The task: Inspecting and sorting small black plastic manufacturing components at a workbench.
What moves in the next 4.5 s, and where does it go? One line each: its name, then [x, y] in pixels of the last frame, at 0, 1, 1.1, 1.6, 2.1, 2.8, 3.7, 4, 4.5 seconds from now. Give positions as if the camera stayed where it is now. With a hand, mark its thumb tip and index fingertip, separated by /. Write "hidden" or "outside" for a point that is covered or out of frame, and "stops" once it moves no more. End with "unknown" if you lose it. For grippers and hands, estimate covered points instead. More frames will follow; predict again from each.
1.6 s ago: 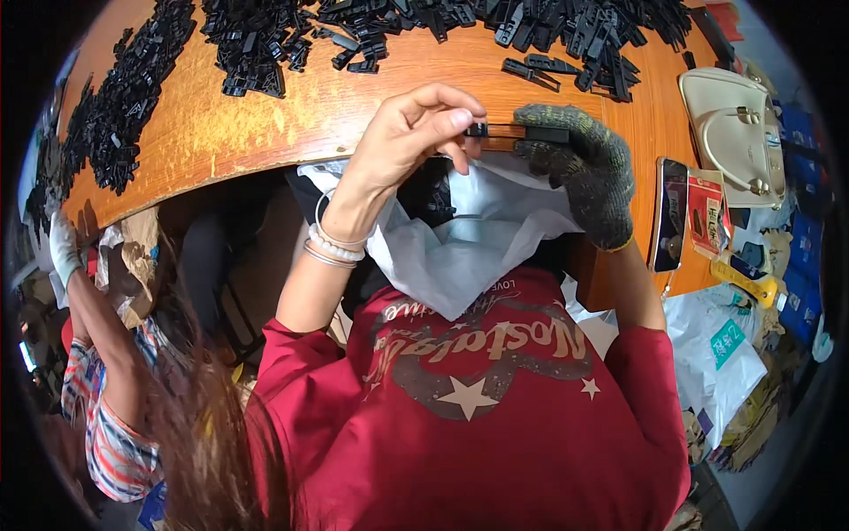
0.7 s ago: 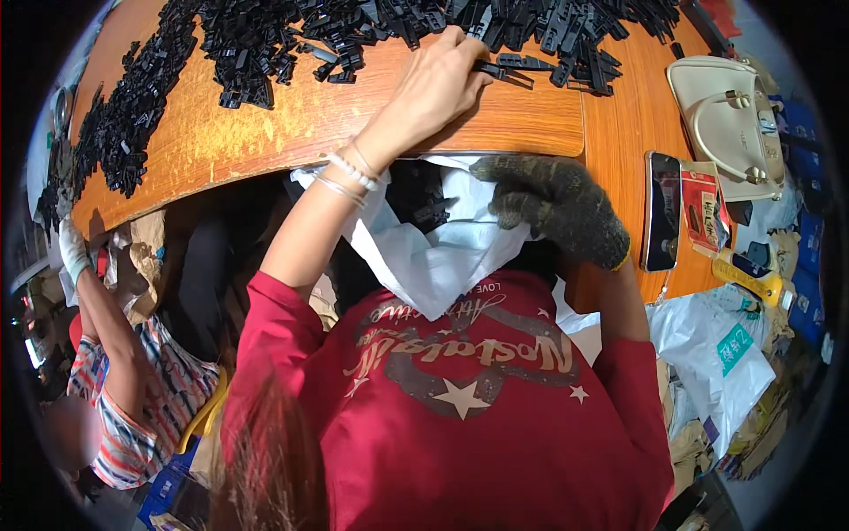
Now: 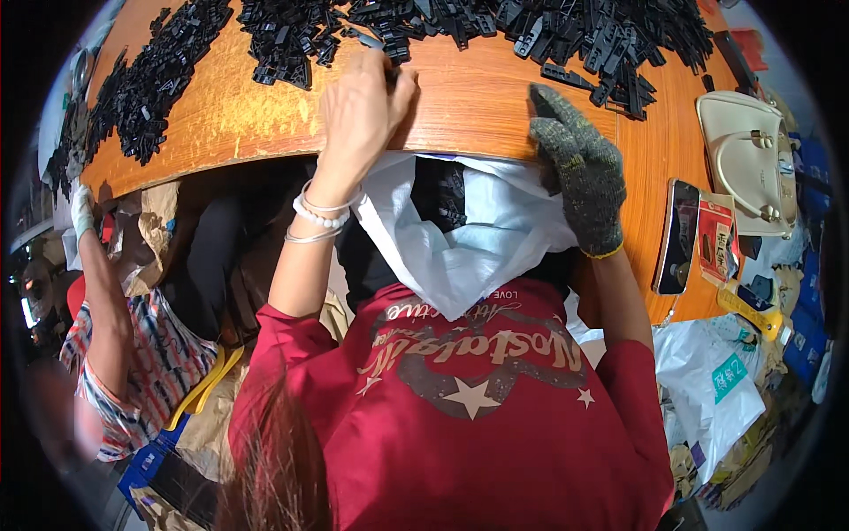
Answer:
long forked black plastic piece: [539, 101] [483, 121] [480, 122] [494, 145] [525, 150] [524, 177] hidden hidden hidden
small black plastic clip: hidden [462, 124] [461, 123] [455, 134] [490, 145] hidden hidden hidden hidden
long forked black plastic piece: [566, 77] [566, 77] [566, 77] [566, 77] [566, 77] [566, 77] [556, 114] [541, 103] [549, 112]
left hand: [414, 77]/[392, 72] [460, 134]/[458, 117] [464, 135]/[460, 119] [457, 143]/[451, 135] [474, 138]/[481, 139] [518, 133]/[491, 138] [466, 98]/[451, 93] [429, 54]/[394, 45] [445, 87]/[436, 74]
right hand: [541, 152]/[531, 126] [464, 148]/[486, 122] [464, 151]/[482, 126] [512, 163]/[512, 124] [548, 162]/[531, 129] [541, 184]/[526, 151] [537, 144]/[521, 126] [549, 134]/[537, 104] [560, 138]/[545, 116]

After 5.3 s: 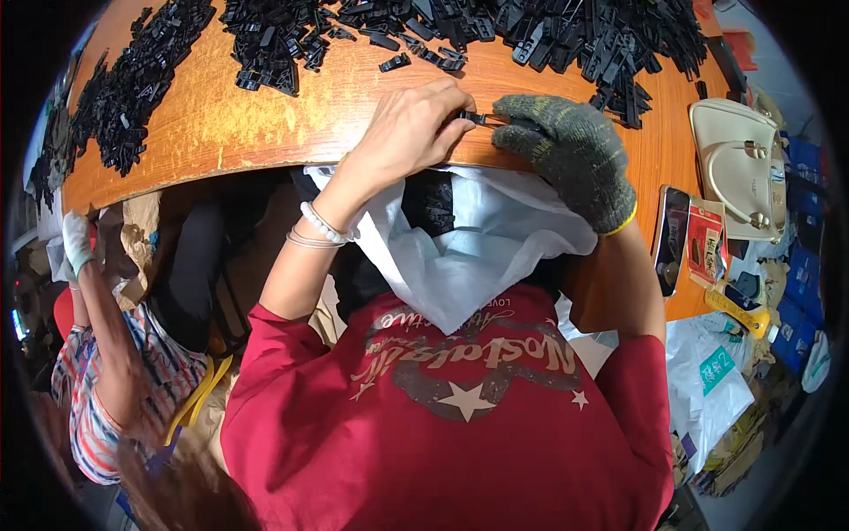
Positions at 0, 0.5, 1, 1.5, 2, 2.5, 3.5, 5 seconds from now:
long forked black plastic piece: [504, 121] hidden hidden hidden [508, 125] [517, 125] [521, 120] [520, 135]
left hand: [469, 125]/[462, 109] [469, 137]/[464, 119] [467, 130]/[459, 117] [470, 131]/[464, 117] [478, 123]/[472, 114] [483, 128]/[476, 115] [481, 125]/[472, 113] [463, 112]/[480, 118]
right hand: [515, 145]/[506, 127] [472, 157]/[499, 124] [469, 148]/[504, 114] [471, 151]/[507, 118] [509, 141]/[504, 109] [512, 137]/[507, 111] [511, 136]/[502, 96] [531, 180]/[522, 150]

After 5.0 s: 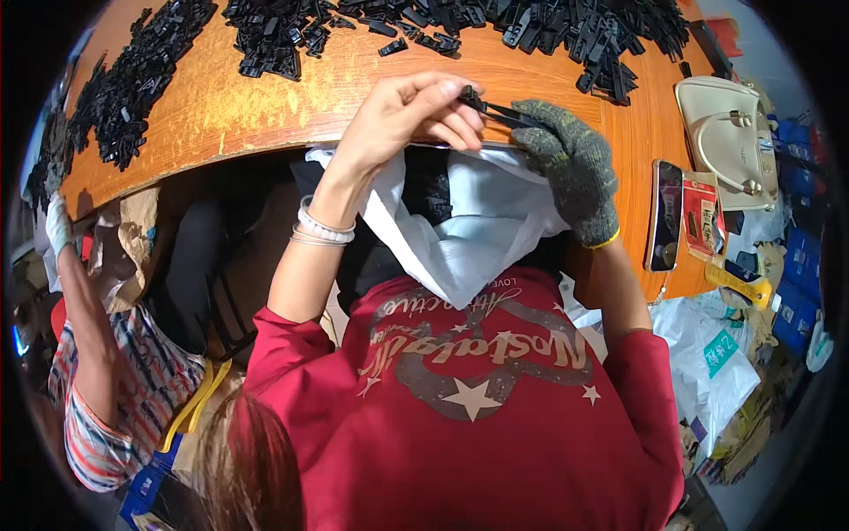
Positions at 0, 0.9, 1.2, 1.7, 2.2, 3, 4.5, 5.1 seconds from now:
long forked black plastic piece: hidden hidden hidden [501, 71] [519, 76] [510, 72] [513, 106] [525, 111]
small black plastic clip: hidden hidden hidden [445, 46] [442, 48] [481, 81] [485, 102] [487, 108]
left hand: [458, 89]/[474, 97] [461, 70]/[442, 75] [453, 15]/[414, 19] [493, 100]/[499, 81] [450, 62]/[437, 52] [473, 90]/[471, 73] [480, 108]/[475, 96] [482, 117]/[481, 102]
right hand: [526, 156]/[515, 127] [505, 193]/[497, 164] [516, 170]/[502, 157] [507, 125]/[496, 87] [539, 117]/[522, 87] [527, 116]/[509, 83] [527, 122]/[518, 104] [493, 130]/[514, 109]

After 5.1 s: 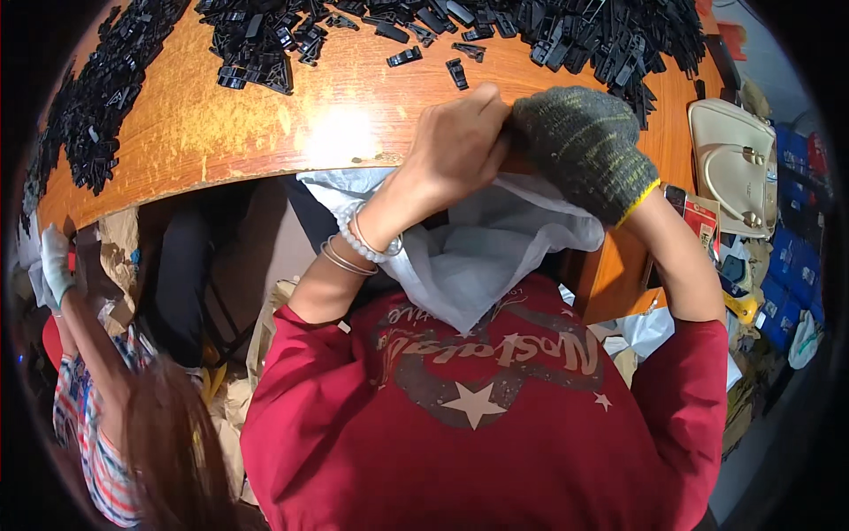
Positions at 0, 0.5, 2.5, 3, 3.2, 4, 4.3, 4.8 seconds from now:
long forked black plastic piece: [545, 135] [559, 145] hidden hidden hidden hidden hidden hidden
long forked black plastic piece: hidden hidden [541, 134] [532, 126] [533, 130] [552, 138] [559, 141] [547, 160]
small black plastic clip: [456, 74] [456, 74] [456, 74] [497, 121] [497, 123] [498, 128] [513, 141] [525, 162]
left hand: [497, 134]/[499, 121] [500, 136]/[497, 129] [528, 125]/[519, 135] [483, 122]/[480, 106] [489, 130]/[482, 116] [495, 133]/[497, 118] [497, 134]/[500, 126] [510, 146]/[503, 148]
right hand: [508, 150]/[532, 129] [551, 165]/[546, 128] [538, 133]/[544, 92] [532, 147]/[531, 119] [530, 149]/[530, 117] [510, 148]/[531, 122] [551, 166]/[546, 124] [550, 166]/[535, 138]

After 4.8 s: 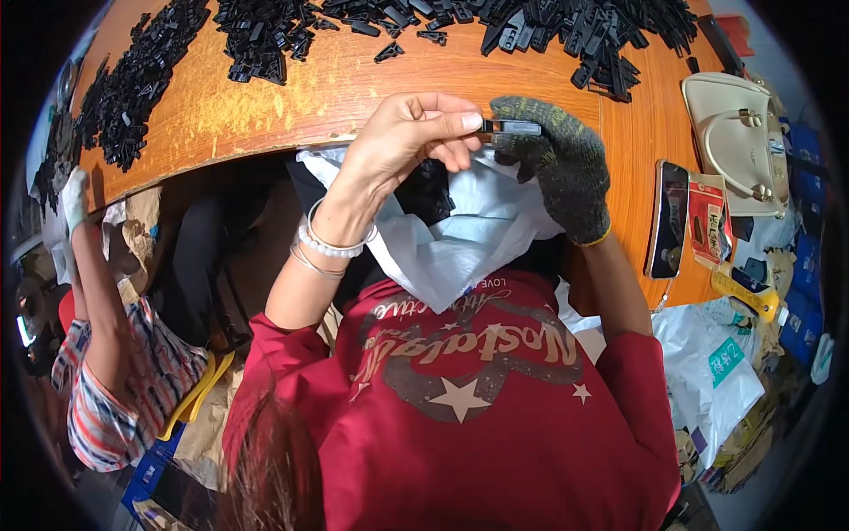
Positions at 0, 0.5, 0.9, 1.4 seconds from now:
left hand: [472, 114]/[471, 120] [468, 121]/[447, 144] [428, 67]/[418, 37] outside
right hand: [517, 133]/[501, 108] [495, 149]/[482, 115] [599, 31]/[595, 8] [437, 89]/[435, 9]

